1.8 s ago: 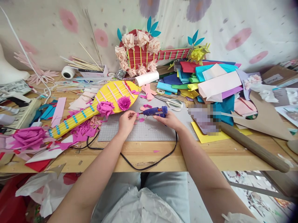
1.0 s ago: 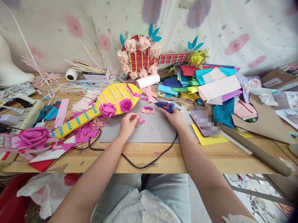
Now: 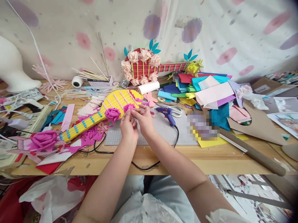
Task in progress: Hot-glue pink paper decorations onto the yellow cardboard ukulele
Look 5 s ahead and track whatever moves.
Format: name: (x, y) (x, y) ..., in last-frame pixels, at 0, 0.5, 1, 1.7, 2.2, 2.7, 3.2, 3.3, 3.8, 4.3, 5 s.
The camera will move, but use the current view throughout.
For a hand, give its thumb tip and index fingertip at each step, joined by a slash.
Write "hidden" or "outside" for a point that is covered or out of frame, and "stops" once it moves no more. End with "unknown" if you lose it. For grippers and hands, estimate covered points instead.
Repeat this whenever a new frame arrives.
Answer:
small pink paper petal: (133, 108) (142, 108) (142, 113) (137, 109) (136, 110) hidden hidden hidden hidden hidden hidden
left hand: (130, 108)/(129, 114) (128, 110)/(123, 107) (135, 111)/(130, 95) (133, 110)/(128, 98) (133, 110)/(128, 98) (132, 110)/(128, 98) (137, 115)/(131, 98) (136, 116)/(132, 97) (133, 112)/(133, 97) (130, 111)/(133, 99) (143, 125)/(145, 120)
right hand: (132, 111)/(140, 106) (143, 109)/(149, 105) (144, 115)/(144, 106) (137, 113)/(138, 105) (137, 112)/(139, 106) (136, 112)/(138, 106) (137, 109)/(139, 104) (137, 108)/(139, 104) (137, 107)/(139, 102) (144, 111)/(146, 106) (147, 125)/(144, 119)

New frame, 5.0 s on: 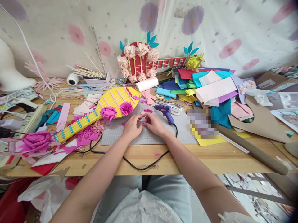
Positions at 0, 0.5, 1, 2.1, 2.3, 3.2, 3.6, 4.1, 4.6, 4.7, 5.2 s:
blue hot glue gun: (165, 110) (165, 110) (165, 111) (159, 117) (159, 117) (160, 115) (167, 108) stops
small pink paper petal: (143, 122) (143, 118) (142, 119) (141, 119) (141, 119) (142, 120) (143, 121) (108, 102) (106, 105) (107, 106) (119, 107)
left hand: (140, 124)/(142, 119) (144, 120)/(140, 114) (144, 119)/(142, 119) (140, 118)/(139, 118) (140, 118)/(139, 118) (142, 119)/(141, 119) (143, 120)/(142, 121) (108, 102)/(106, 102) (107, 104)/(102, 99) (108, 106)/(104, 101) (117, 109)/(119, 106)
right hand: (144, 124)/(142, 118) (142, 121)/(143, 112) (167, 116)/(171, 115) (154, 122)/(155, 121) (154, 122)/(155, 120) (155, 119)/(156, 120) (162, 110)/(166, 112) (164, 122)/(172, 122) (118, 112)/(119, 97) (119, 110)/(120, 96) (126, 108)/(128, 98)

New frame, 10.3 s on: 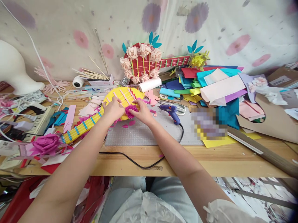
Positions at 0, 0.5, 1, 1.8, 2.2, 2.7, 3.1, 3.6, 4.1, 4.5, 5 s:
blue hot glue gun: (170, 111) (170, 111) (170, 111) (170, 111) (170, 111) (170, 111) (171, 110) (171, 108) (163, 117) stops
small pink paper petal: (125, 126) (125, 126) (132, 125) (143, 122) (143, 121) stops
left hand: (121, 107)/(121, 102) (145, 125)/(151, 120) (142, 129)/(141, 121) (140, 125)/(142, 110) (141, 126)/(142, 111) (148, 120)/(148, 118) (146, 118)/(146, 119) (144, 118)/(144, 118) stops
right hand: (130, 110)/(132, 103) (152, 116)/(150, 117) (152, 118)/(150, 119) (146, 122)/(145, 116) (150, 121)/(148, 115) (149, 117)/(149, 116) (172, 120)/(176, 123) (165, 112)/(167, 115) (158, 122)/(160, 123) stops

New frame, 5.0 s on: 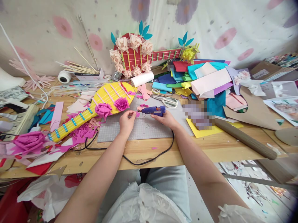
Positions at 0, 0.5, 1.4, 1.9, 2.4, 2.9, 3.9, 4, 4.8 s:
blue hot glue gun: (155, 110) (155, 111) (165, 103) stops
yellow cardboard ukulele: (96, 106) (96, 106) (96, 106) (96, 106) (96, 106) (85, 105) (95, 106) stops
small pink paper petal: (138, 115) (138, 115) (142, 112) (130, 93) (105, 102) (110, 105) (118, 110) (119, 111) hidden
left hand: (136, 112)/(136, 113) (135, 112)/(136, 113) (140, 114)/(141, 114) (128, 94)/(127, 96) (106, 100)/(100, 96) unknown
right hand: (151, 116)/(152, 116) (151, 117)/(151, 116) (159, 106)/(163, 109) (162, 108)/(169, 107) (150, 112)/(157, 113) (116, 107)/(118, 95) (121, 107)/(123, 101) stops

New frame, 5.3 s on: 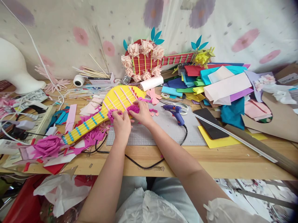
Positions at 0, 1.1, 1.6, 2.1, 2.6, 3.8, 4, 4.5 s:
small pink paper petal: (142, 123) (142, 123) (142, 123) (142, 123) (142, 123) (146, 118) (146, 117) (144, 116)
left hand: (126, 112)/(122, 111) (143, 121)/(145, 120) (147, 119)/(149, 117) (141, 118)/(142, 116) (136, 119)/(139, 112) (148, 121)/(150, 113) (146, 118)/(144, 112) (144, 116)/(138, 108)
right hand: (130, 110)/(133, 105) (156, 118)/(156, 117) (176, 125)/(185, 126) (153, 122)/(154, 121) (148, 119)/(146, 117) (149, 117)/(153, 115) (152, 117)/(154, 116) (156, 117)/(154, 117)

